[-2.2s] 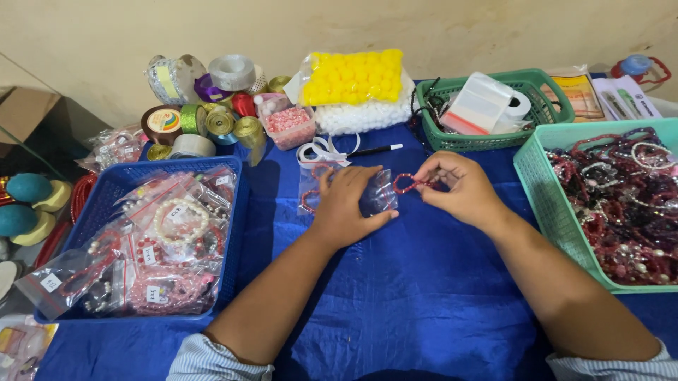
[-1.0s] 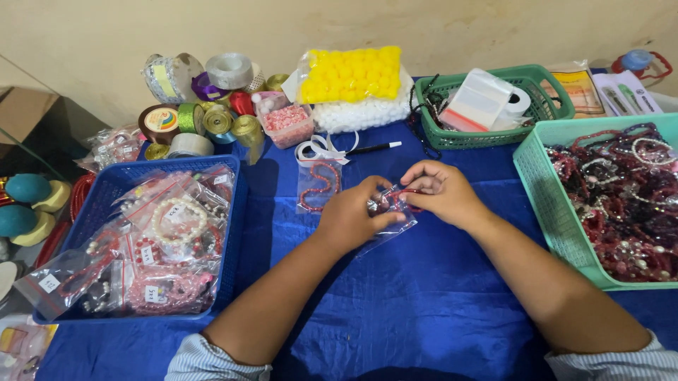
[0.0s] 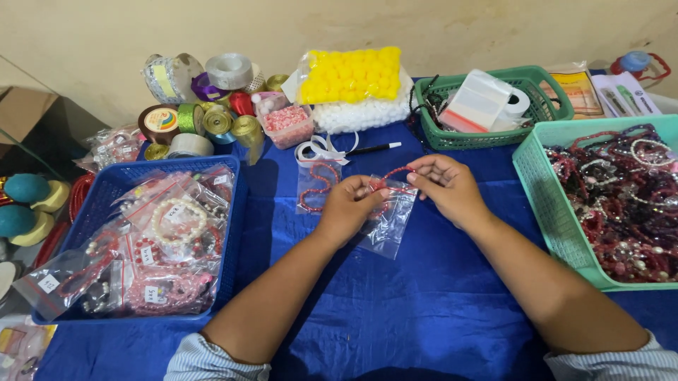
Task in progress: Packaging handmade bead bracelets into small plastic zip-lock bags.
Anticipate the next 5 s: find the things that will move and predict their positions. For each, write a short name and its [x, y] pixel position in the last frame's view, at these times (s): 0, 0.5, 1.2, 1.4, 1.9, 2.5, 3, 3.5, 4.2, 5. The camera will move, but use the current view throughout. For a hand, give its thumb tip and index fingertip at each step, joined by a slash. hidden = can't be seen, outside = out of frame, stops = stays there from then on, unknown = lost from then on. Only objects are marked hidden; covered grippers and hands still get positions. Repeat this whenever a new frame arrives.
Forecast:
red bead bracelet: [394, 175] [392, 208] [390, 216] [389, 213] [395, 211] [390, 212] [408, 186] [406, 185] [404, 185] [390, 221]
small clear zip-lock bag: [387, 219] [389, 220] [388, 220] [386, 216] [395, 212] [390, 210] [408, 183] [406, 182] [404, 182] [390, 216]
right hand: [411, 178]/[410, 169] [405, 184]/[401, 180] [401, 193]/[402, 195] [404, 188]/[403, 181] [409, 184]/[408, 181] [402, 190]/[399, 186] [427, 165]/[424, 166] [427, 165]/[424, 165] [422, 167]/[422, 168] [408, 184]/[402, 184]

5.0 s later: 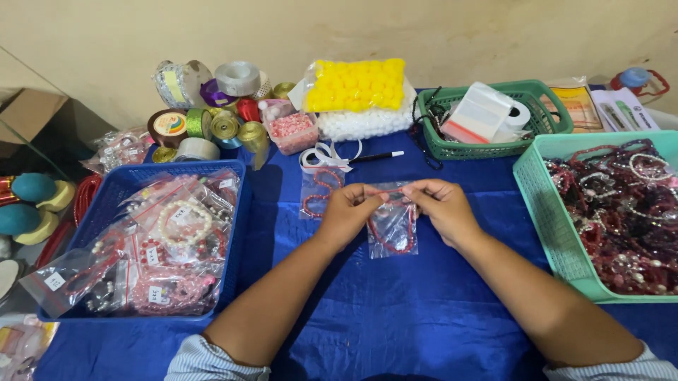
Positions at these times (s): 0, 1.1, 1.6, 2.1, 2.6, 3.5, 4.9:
red bead bracelet: [392, 226] [392, 232] [400, 227] [406, 234] [404, 234] [398, 230] [380, 185]
small clear zip-lock bag: [392, 221] [390, 227] [399, 221] [406, 230] [404, 229] [398, 224] [381, 181]
left hand: [384, 197]/[385, 198] [389, 199]/[390, 198] [381, 193]/[384, 192] [388, 199]/[390, 200] [387, 199]/[388, 201] [388, 195]/[390, 196] [370, 188]/[366, 166]
right hand: [410, 190]/[404, 191] [402, 199]/[397, 198] [415, 192]/[412, 186] [402, 201]/[398, 198] [400, 201]/[396, 198] [401, 197]/[396, 192] [401, 186]/[403, 163]

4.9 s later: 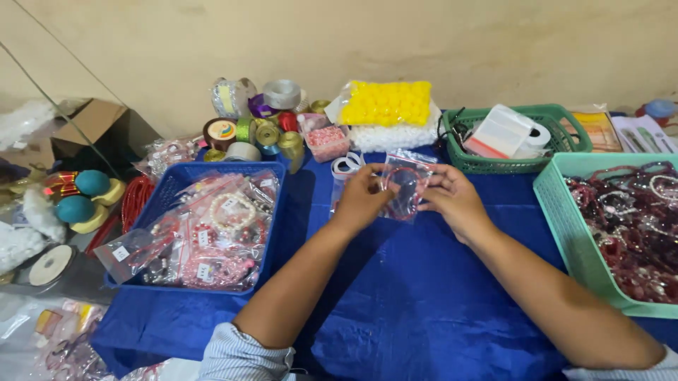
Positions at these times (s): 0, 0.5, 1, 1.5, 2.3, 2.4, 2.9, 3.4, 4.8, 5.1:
red bead bracelet: [403, 190] [352, 186] [348, 191] stops
small clear zip-lock bag: [404, 186] [353, 182] [349, 191] stops
small clear zip-lock bag: hidden hidden hidden hidden [485, 135] [492, 134] [498, 132] [500, 134] [417, 208] [413, 207]
left hand: [394, 191]/[391, 171] [350, 195]/[331, 161] [346, 205]/[335, 172] [362, 206]/[358, 180] [461, 152]/[464, 141] [467, 147]/[473, 141] [473, 152]/[473, 152] [475, 145]/[479, 149] [404, 223]/[404, 221] [403, 222]/[404, 220]
right hand: [423, 190]/[426, 169] [369, 183]/[383, 165] [364, 188]/[371, 180] [372, 191]/[379, 184] [489, 154]/[494, 150] [494, 155]/[499, 151] [489, 157]/[495, 154] [497, 152]/[496, 151] [421, 228]/[421, 224] [414, 238]/[414, 221]

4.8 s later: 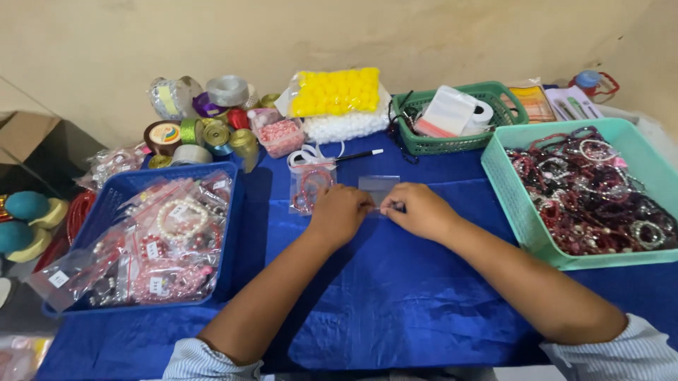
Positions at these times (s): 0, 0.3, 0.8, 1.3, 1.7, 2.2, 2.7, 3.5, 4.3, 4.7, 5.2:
small clear zip-lock bag: [378, 194] [376, 196] [370, 197] [371, 206] [370, 198] [372, 195] [372, 197] [374, 195] [377, 194] [380, 201] [372, 201]
left hand: [368, 210]/[368, 208] [366, 209]/[368, 207] [373, 210]/[371, 204] [373, 215]/[371, 211] [374, 218]/[372, 211] [377, 213]/[361, 212] [375, 210]/[373, 207] [376, 212]/[367, 209] [378, 214]/[367, 210] [372, 216]/[361, 214] [367, 215]/[368, 186]
right hand: [384, 212]/[384, 209] [379, 223]/[377, 207] [386, 215]/[383, 207] [385, 212]/[386, 206] [384, 216]/[385, 208] [386, 208]/[390, 204] [381, 216]/[391, 211] [383, 213]/[384, 209] [380, 213]/[382, 210] [391, 202]/[393, 198] [388, 210]/[388, 203]

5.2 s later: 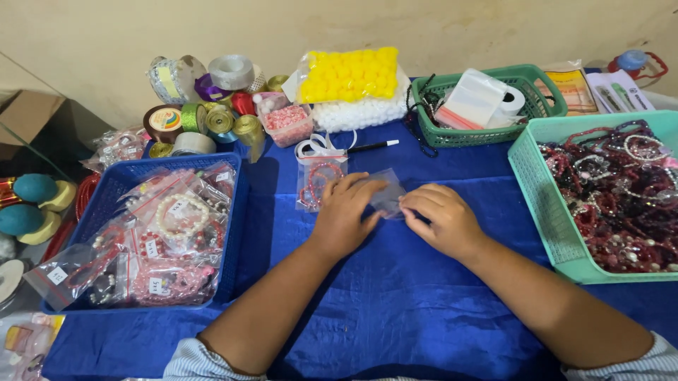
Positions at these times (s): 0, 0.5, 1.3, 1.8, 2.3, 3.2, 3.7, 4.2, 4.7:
small clear zip-lock bag: [386, 193] [383, 199] [391, 208] [393, 206] [361, 205] stops
purple bead bracelet: hidden hidden hidden hidden hidden hidden hidden [667, 203] [644, 181]
left hand: [380, 217]/[383, 186] [373, 211]/[374, 205] [380, 227]/[387, 191] [385, 222]/[393, 199] [441, 210]/[449, 191] [641, 200]/[650, 195] [650, 227]/[646, 217] [645, 204]/[637, 207] [624, 175]/[623, 174]
right hand: [405, 213]/[405, 206] [405, 214]/[410, 210] [426, 203]/[419, 201] [417, 207]/[412, 200] [463, 207]/[459, 195] outside outside/[677, 218] outside [675, 179]/[672, 164]

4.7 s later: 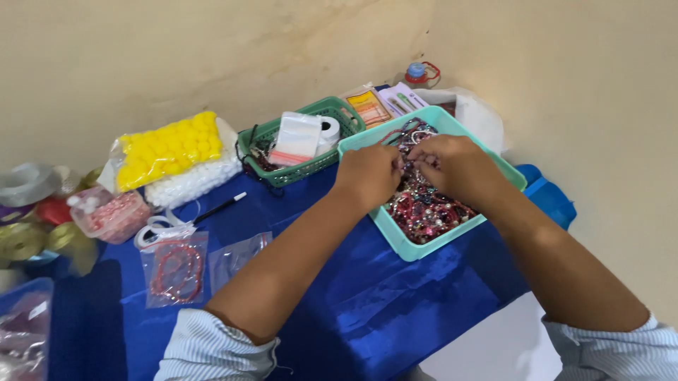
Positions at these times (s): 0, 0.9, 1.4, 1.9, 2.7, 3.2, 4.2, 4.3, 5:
small clear zip-lock bag: [238, 260] [238, 260] [238, 260] [238, 260] [238, 260] [238, 260] [265, 246] [269, 251] [258, 247]
purple bead bracelet: [407, 173] [332, 215] [370, 221] [371, 223] [364, 225] [266, 278] [243, 302] stops
silvery clear bead bracelet: hidden hidden [387, 201] [398, 180] [408, 160] stops
left hand: [396, 172]/[396, 170] [318, 221]/[318, 214] [364, 207]/[359, 203] [374, 200]/[370, 198] [348, 205]/[345, 199] [242, 258]/[245, 251] [225, 275]/[220, 249] [228, 275]/[218, 248] [204, 256]/[209, 244]
right hand: [419, 166]/[413, 156] [339, 213]/[333, 205] [388, 201]/[378, 193] [411, 161]/[408, 157] [363, 201]/[357, 195] [268, 252]/[262, 245] [242, 284]/[236, 280] [241, 265]/[238, 260] [247, 245]/[251, 238]

